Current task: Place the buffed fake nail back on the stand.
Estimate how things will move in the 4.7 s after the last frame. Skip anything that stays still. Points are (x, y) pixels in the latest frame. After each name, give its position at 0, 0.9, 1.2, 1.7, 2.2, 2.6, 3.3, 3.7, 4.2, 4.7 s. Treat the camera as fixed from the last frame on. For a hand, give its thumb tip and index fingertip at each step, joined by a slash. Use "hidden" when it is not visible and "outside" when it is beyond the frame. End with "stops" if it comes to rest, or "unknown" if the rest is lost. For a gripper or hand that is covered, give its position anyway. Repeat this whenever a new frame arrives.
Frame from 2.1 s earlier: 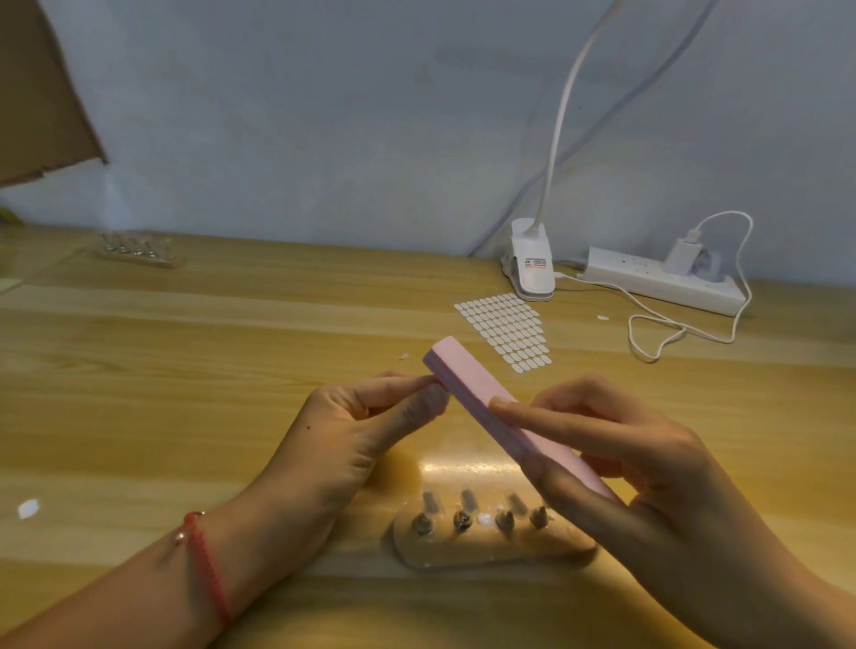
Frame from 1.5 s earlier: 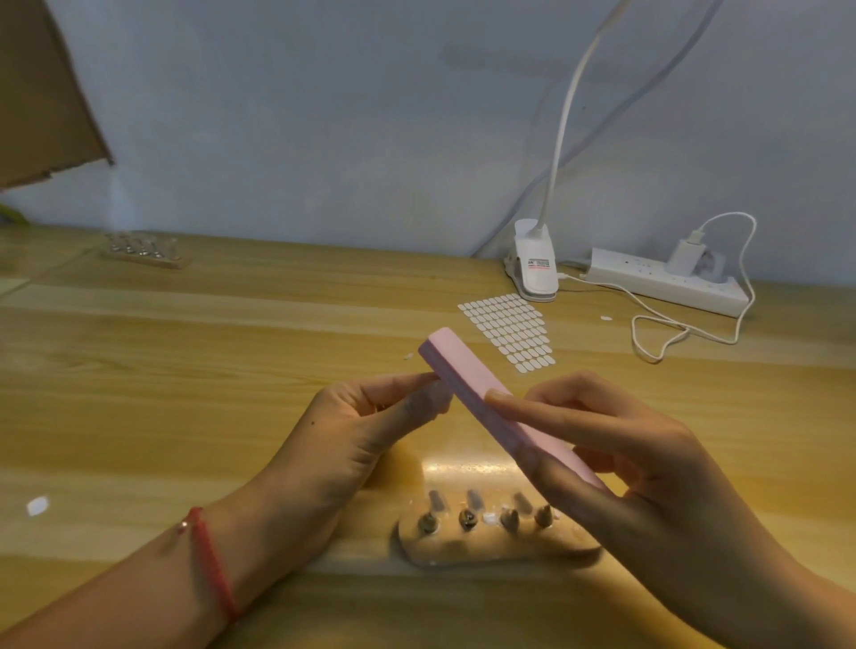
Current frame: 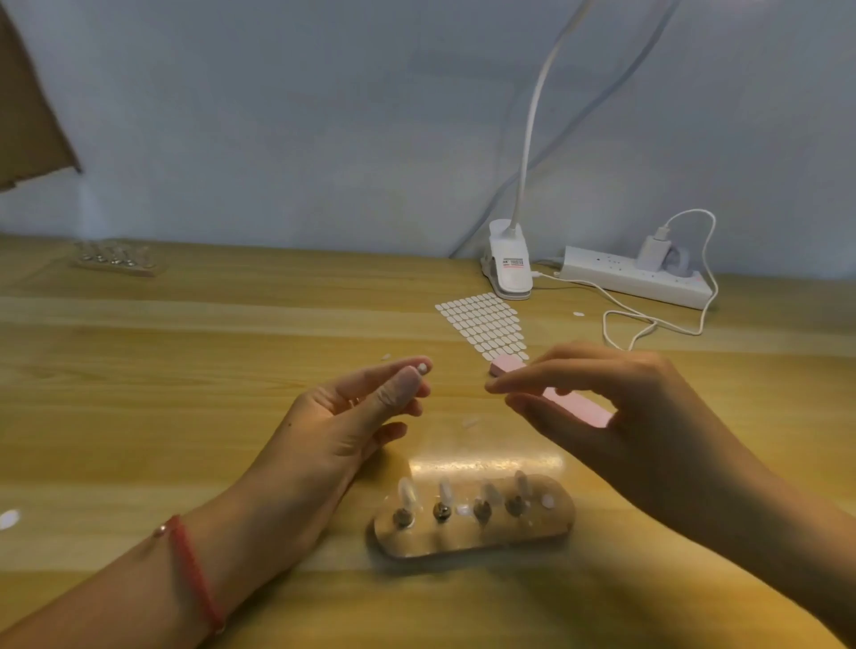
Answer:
pink nail buffer block: (568, 400) (591, 436) stops
small metal nail holder peg: (423, 369) (409, 367) (422, 381) (432, 400) (424, 398) (418, 396) (546, 481) (545, 491) stops
small translucent fake nail: (468, 423) hidden hidden (440, 393) (432, 388) (426, 384) (482, 423) (482, 423) (518, 439) (557, 456)
left hand: (412, 388)/(434, 361) (401, 385)/(422, 360) (419, 396)/(434, 371) (430, 411)/(445, 393) (432, 426)/(446, 404) (426, 416)/(420, 383) (397, 373)/(409, 369) (414, 392)/(407, 375) (409, 403)/(407, 375) (409, 405)/(405, 376)
right hand: (517, 413)/(477, 386) (457, 419)/(443, 406) (453, 382)/(465, 351) (448, 390)/(466, 360) (446, 416)/(470, 382) (469, 403)/(436, 359) (562, 517)/(534, 479) (582, 501)/(535, 438) (473, 414)/(466, 407) (564, 481)/(553, 435)

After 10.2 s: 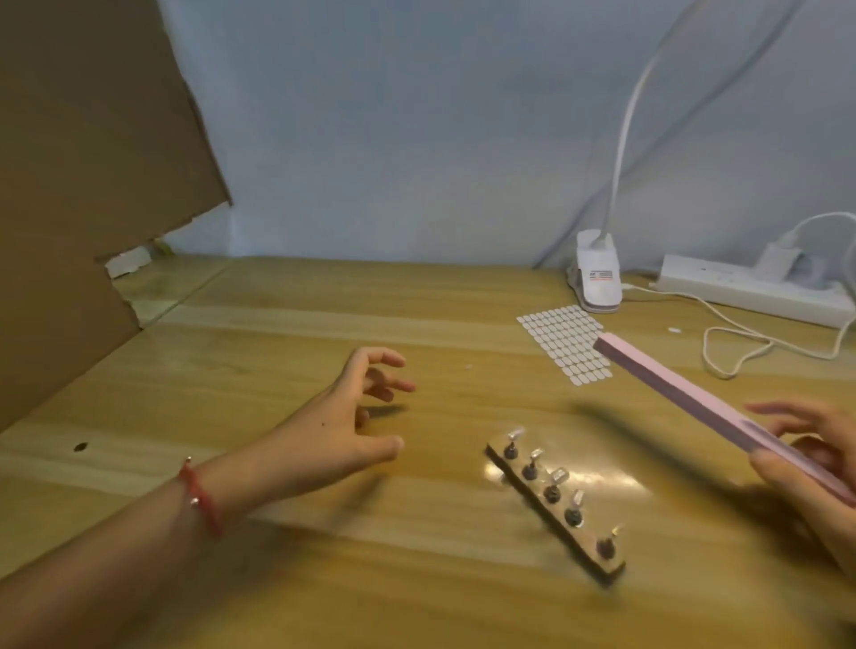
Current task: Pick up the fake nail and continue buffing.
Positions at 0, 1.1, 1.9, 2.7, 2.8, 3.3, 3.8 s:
pink nail buffer block: hidden (721, 414) (603, 432) (619, 428) (596, 429) (678, 372) (596, 436)
wide fake nail on metal peg: (512, 446) (516, 425) hidden hidden hidden (567, 421) (552, 426)

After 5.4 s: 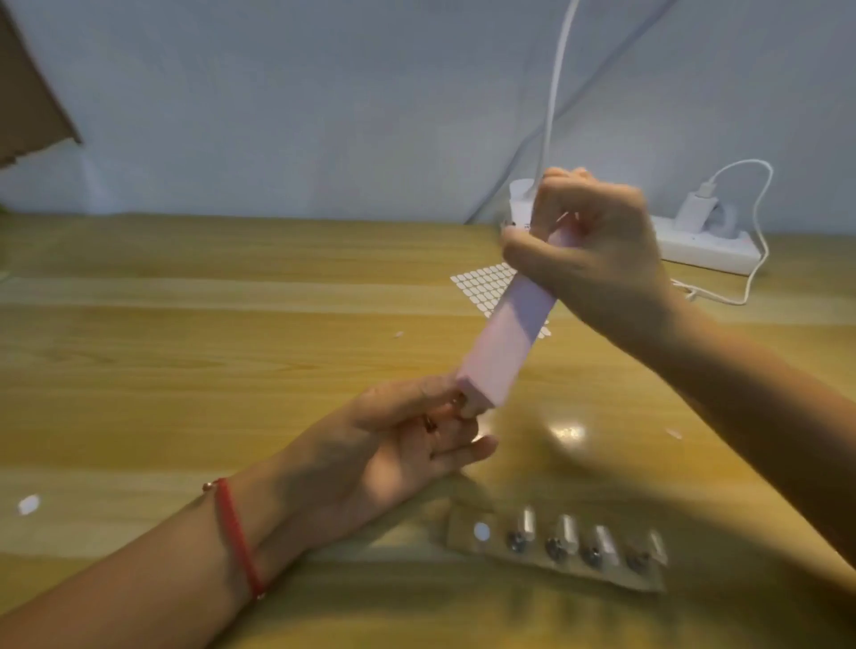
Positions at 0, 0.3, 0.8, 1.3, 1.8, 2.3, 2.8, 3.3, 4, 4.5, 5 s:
pink nail buffer block: (519, 317) (509, 328) (518, 313) (605, 282) (539, 350) (547, 345) (526, 360) (509, 409) (482, 475) (495, 396) (524, 318)
left hand: (478, 413)/(493, 411) (464, 395)/(492, 395) (468, 400)/(489, 402) (470, 363)/(479, 351) (503, 421)/(510, 398) (513, 439)/(513, 408) (494, 426)/(514, 407) (492, 447)/(512, 422) (517, 440)/(518, 404) (486, 415)/(496, 396) (477, 395)/(490, 381)
right hand: (481, 256)/(512, 263) (484, 250)/(514, 259) (488, 253)/(520, 266) (597, 221)/(624, 249) (511, 260)/(554, 277) (511, 259)/(551, 275) (490, 288)/(530, 297) (469, 331)/(517, 336) (450, 353)/(495, 362) (461, 287)/(502, 307) (506, 233)/(530, 249)

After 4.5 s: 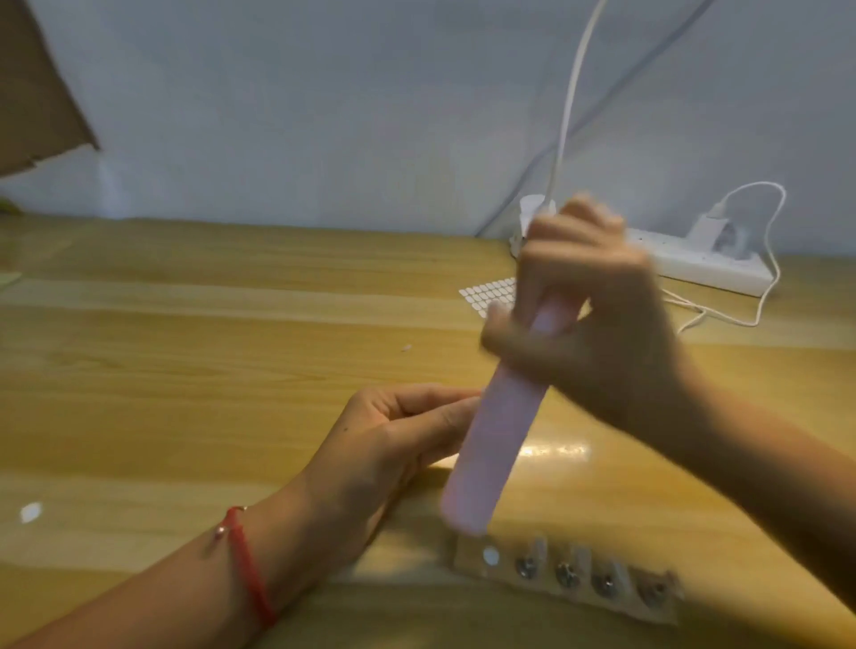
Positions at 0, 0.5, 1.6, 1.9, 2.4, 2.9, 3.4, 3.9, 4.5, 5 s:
pink nail buffer block: (508, 415) (538, 336) (531, 362) (517, 353) (490, 429) (449, 496) (668, 436) (662, 443) (669, 442) (664, 449)
wide fake nail on metal peg: hidden hidden (482, 383) hidden hidden hidden (475, 375) (491, 417) (495, 532) (497, 544)
left hand: (499, 434)/(509, 414) (493, 414)/(503, 399) (481, 414)/(504, 396) (485, 424)/(500, 404) (492, 422)/(503, 396) (490, 420)/(505, 381) (480, 387)/(497, 379) (501, 439)/(499, 412) (509, 560)/(506, 480) (522, 588)/(529, 479)
right hand: (476, 303)/(518, 325) (522, 250)/(546, 267) (526, 283)/(554, 301) (516, 273)/(547, 291) (484, 314)/(521, 337) (438, 359)/(480, 378) (664, 354)/(688, 383) (657, 355)/(680, 385) (662, 356)/(685, 389) (659, 362)/(688, 394)

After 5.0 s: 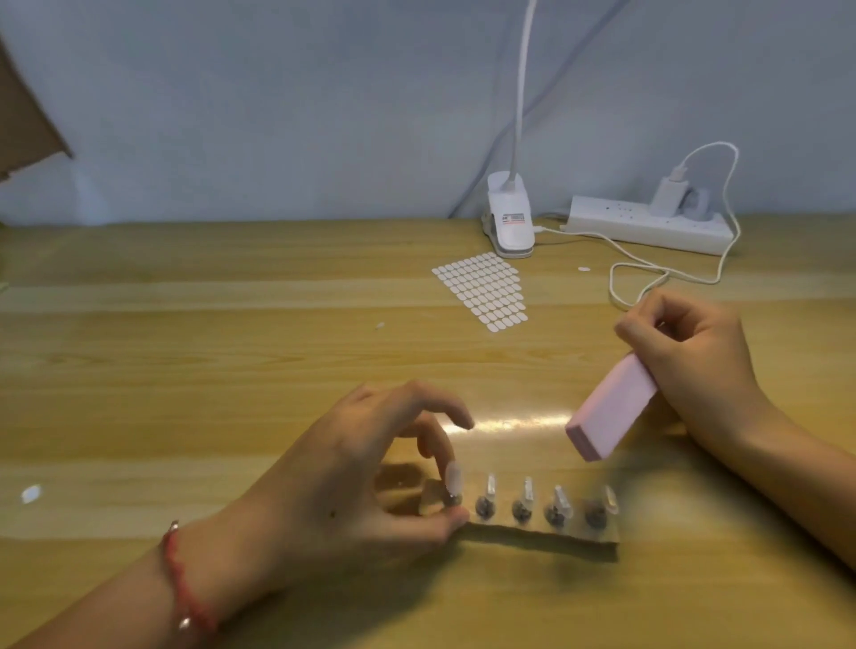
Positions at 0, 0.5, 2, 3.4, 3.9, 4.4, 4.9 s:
pink nail buffer block: (621, 399) (615, 406) (480, 407) (464, 461) (556, 358) (509, 288) (496, 315)
narrow fake nail on metal peg: (487, 499) (479, 493) hidden hidden (471, 364) hidden hidden
left hand: (476, 521)/(479, 424) (493, 512)/(481, 472) (482, 397)/(486, 361) (473, 399)/(492, 367) (470, 375)/(492, 371) (457, 376)/(475, 404) (467, 376)/(482, 387)
right hand: (615, 319)/(639, 346) (608, 321)/(634, 345) (464, 293)/(500, 315) (441, 330)/(478, 348) (532, 216)/(553, 256) (484, 183)/(477, 145) (466, 217)/(428, 165)

